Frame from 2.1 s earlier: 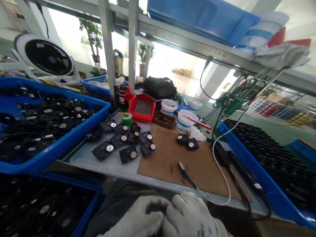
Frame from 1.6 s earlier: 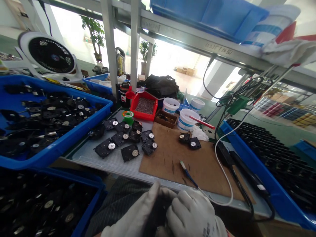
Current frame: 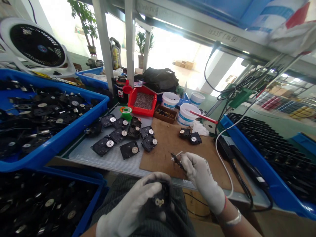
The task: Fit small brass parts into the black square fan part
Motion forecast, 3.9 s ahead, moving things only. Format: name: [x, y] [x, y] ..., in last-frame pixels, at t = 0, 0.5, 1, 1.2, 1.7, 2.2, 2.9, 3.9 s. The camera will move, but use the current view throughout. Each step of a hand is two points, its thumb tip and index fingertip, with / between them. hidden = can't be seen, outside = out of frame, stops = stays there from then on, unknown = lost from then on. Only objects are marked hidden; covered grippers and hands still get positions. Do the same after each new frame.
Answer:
black square fan housing with gears: [159, 199] [164, 175] [171, 159] [175, 152] [180, 150] [179, 147] [172, 144] [169, 146]
small black cover plate: [178, 162] [172, 138] [171, 134] stops
left hand: [157, 217]/[163, 187] [163, 164]/[169, 158] [170, 156]/[174, 146] [173, 163]/[175, 141] [180, 155]/[181, 134] [178, 152]/[173, 136] [176, 151]/[173, 129] [166, 157]/[170, 132]
right hand: [181, 155]/[186, 171] [173, 137]/[177, 137] [189, 148]/[182, 148] [184, 169]/[186, 147] [180, 166]/[190, 141] [179, 159]/[192, 141] [179, 158]/[182, 137] [187, 148]/[176, 141]

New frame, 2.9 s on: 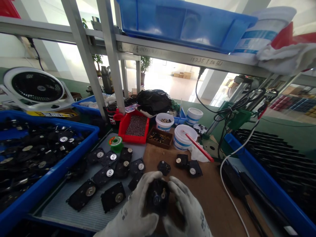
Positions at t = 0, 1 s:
left hand: [160, 213]/[158, 175] [152, 213]/[156, 178]
right hand: [170, 211]/[170, 184] [178, 198]/[164, 191]

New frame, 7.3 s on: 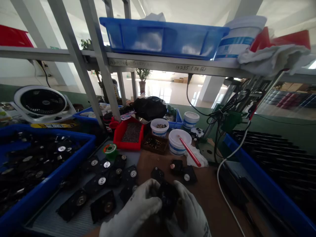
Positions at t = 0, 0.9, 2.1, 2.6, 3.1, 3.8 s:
black square fan housing with gears: [167, 198] [164, 197] hidden hidden [142, 183] [144, 182]
left hand: [165, 203]/[161, 195] [154, 218]/[156, 182] unknown
right hand: [175, 208]/[178, 185] [173, 214]/[175, 184] [156, 146]/[159, 143] [157, 147]/[159, 144] [157, 148]/[159, 145] [151, 173]/[148, 175]

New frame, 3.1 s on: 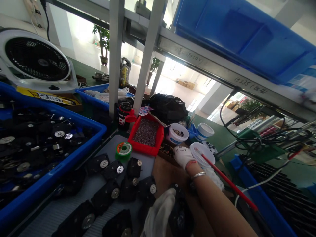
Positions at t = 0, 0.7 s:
left hand: [181, 226]/[175, 204] [177, 219]/[174, 196]
right hand: [171, 156]/[173, 152] [190, 203]/[184, 203]

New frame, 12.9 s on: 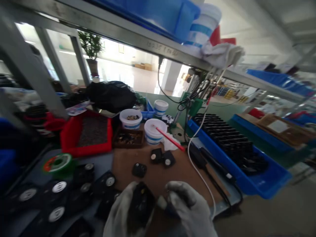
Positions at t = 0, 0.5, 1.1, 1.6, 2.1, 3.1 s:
right hand: [167, 191]/[165, 189] [157, 194]/[148, 192] [155, 194]/[148, 191] [149, 196]/[148, 175] [148, 192]/[150, 173] [148, 190]/[150, 174]

